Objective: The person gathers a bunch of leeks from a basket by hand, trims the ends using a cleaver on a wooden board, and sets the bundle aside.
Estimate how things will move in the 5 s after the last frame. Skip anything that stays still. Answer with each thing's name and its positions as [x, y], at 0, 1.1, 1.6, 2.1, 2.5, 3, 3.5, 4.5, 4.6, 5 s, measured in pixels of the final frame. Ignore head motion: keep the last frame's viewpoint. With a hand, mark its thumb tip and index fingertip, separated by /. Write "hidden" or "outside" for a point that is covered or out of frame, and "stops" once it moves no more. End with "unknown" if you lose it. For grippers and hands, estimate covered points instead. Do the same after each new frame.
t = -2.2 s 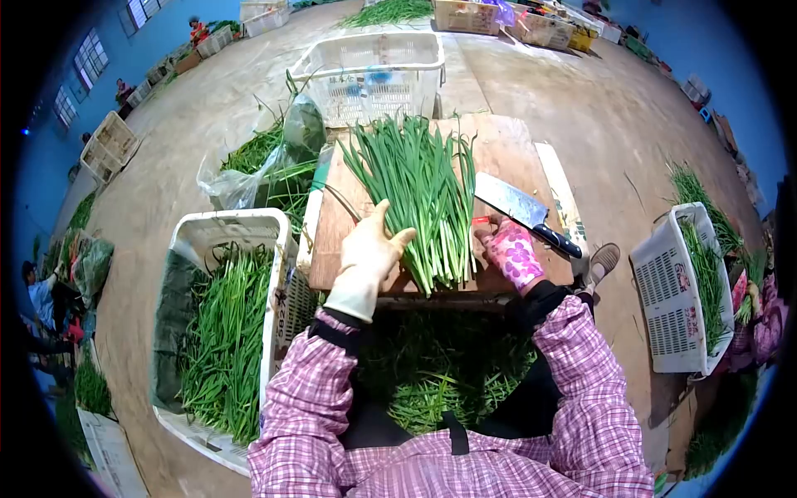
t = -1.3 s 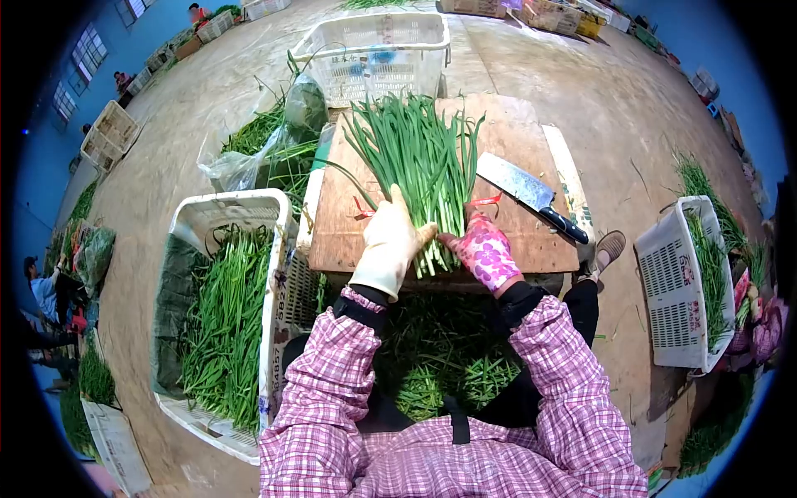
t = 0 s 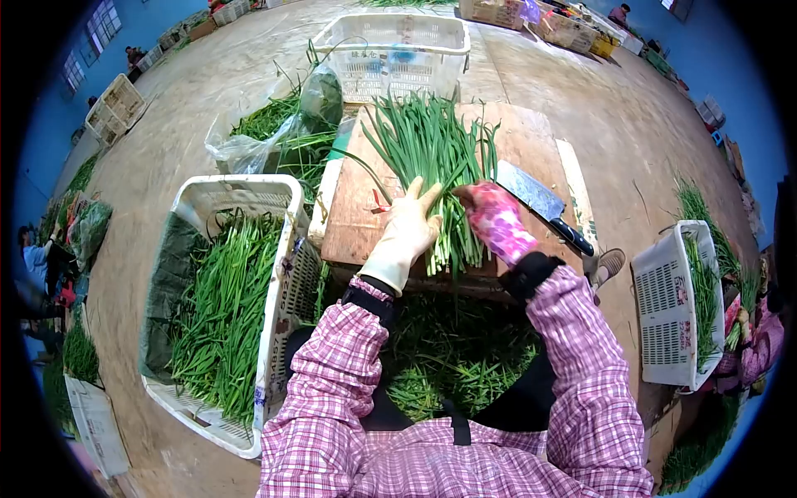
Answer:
right hand: [465, 204]/[457, 194] [452, 298]/[471, 304] [456, 248]/[452, 246] [443, 327]/[454, 318] [455, 342]/[471, 335] [439, 259]/[441, 248] [452, 236]/[460, 237] [467, 248]/[466, 248] [467, 246]/[466, 246] [467, 255]/[463, 250]

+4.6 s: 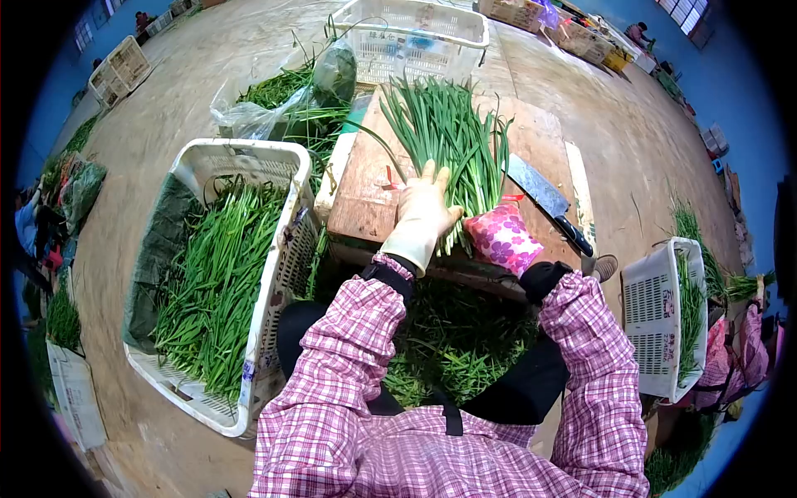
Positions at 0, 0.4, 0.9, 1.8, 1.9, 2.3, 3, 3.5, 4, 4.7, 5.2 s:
left hand: [458, 212]/[443, 168] [458, 211]/[444, 168] [457, 212]/[443, 168] [456, 212]/[443, 169] [458, 211]/[445, 169] [453, 199]/[446, 162] [441, 207]/[423, 185] [439, 209]/[419, 179] [182, 238]/[171, 234] [266, 211]/[242, 199] [269, 204]/[257, 200]
right hand: [477, 231]/[475, 231] [477, 240]/[473, 235] [477, 238]/[476, 236] [464, 277]/[465, 274] [477, 249]/[487, 241] [486, 225]/[497, 236] [442, 285]/[457, 296] [436, 271]/[431, 270] [425, 333]/[425, 335] [415, 335]/[415, 336] [386, 322]/[388, 320]

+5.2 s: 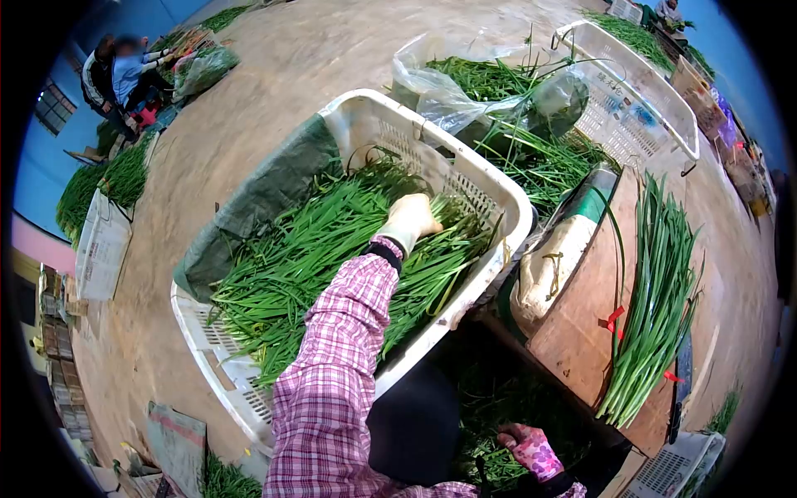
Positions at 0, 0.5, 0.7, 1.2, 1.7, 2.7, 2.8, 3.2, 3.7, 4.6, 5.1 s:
bunch of green leeks: [394, 232] [391, 234] [382, 236] [367, 241] [232, 185] [376, 220] [417, 187] [597, 200] hidden hidden outside
left hand: [439, 229]/[423, 211] [393, 216]/[385, 191] [374, 231]/[374, 203] [377, 240]/[375, 212] [177, 181]/[169, 135] [381, 271]/[354, 188] [375, 291]/[383, 243] [303, 275]/[292, 230] outside unknown
right hand: [502, 436]/[502, 429] [475, 359]/[482, 325] [438, 262]/[450, 228] [396, 213]/[410, 205] [434, 217]/[444, 212] [349, 181]/[357, 153] [417, 91]/[420, 66] [739, 123]/[707, 90] unknown

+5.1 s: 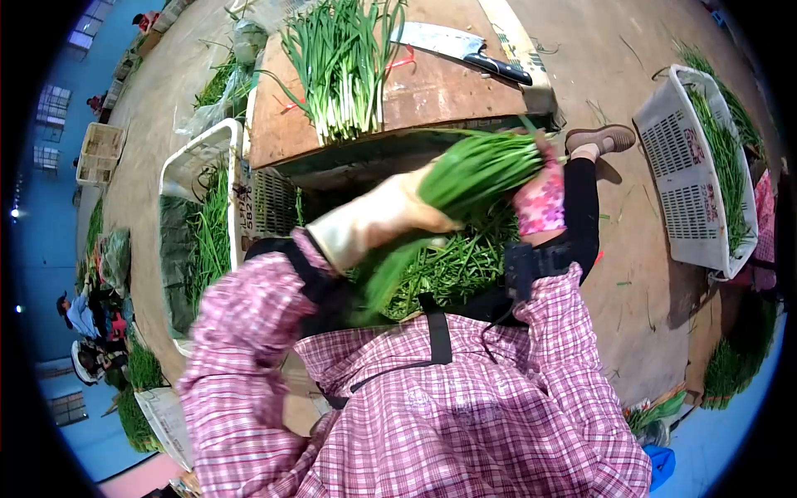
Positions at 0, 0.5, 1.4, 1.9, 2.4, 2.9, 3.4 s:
bunch of green leeks: [458, 184] [369, 220] [335, 250] [326, 236] [315, 244] [327, 244] [323, 252]
left hand: [454, 230]/[471, 167] [357, 246]/[364, 235] [311, 295]/[326, 263] [307, 282]/[318, 257] [303, 288]/[315, 258] [313, 287]/[323, 252] [304, 295]/[317, 253]
right hand: [542, 132]/[523, 133] [534, 136]/[522, 127] [447, 175]/[442, 175] [436, 193]/[431, 191] [410, 209]/[402, 210] [384, 210]/[396, 194] [429, 189]/[444, 182]

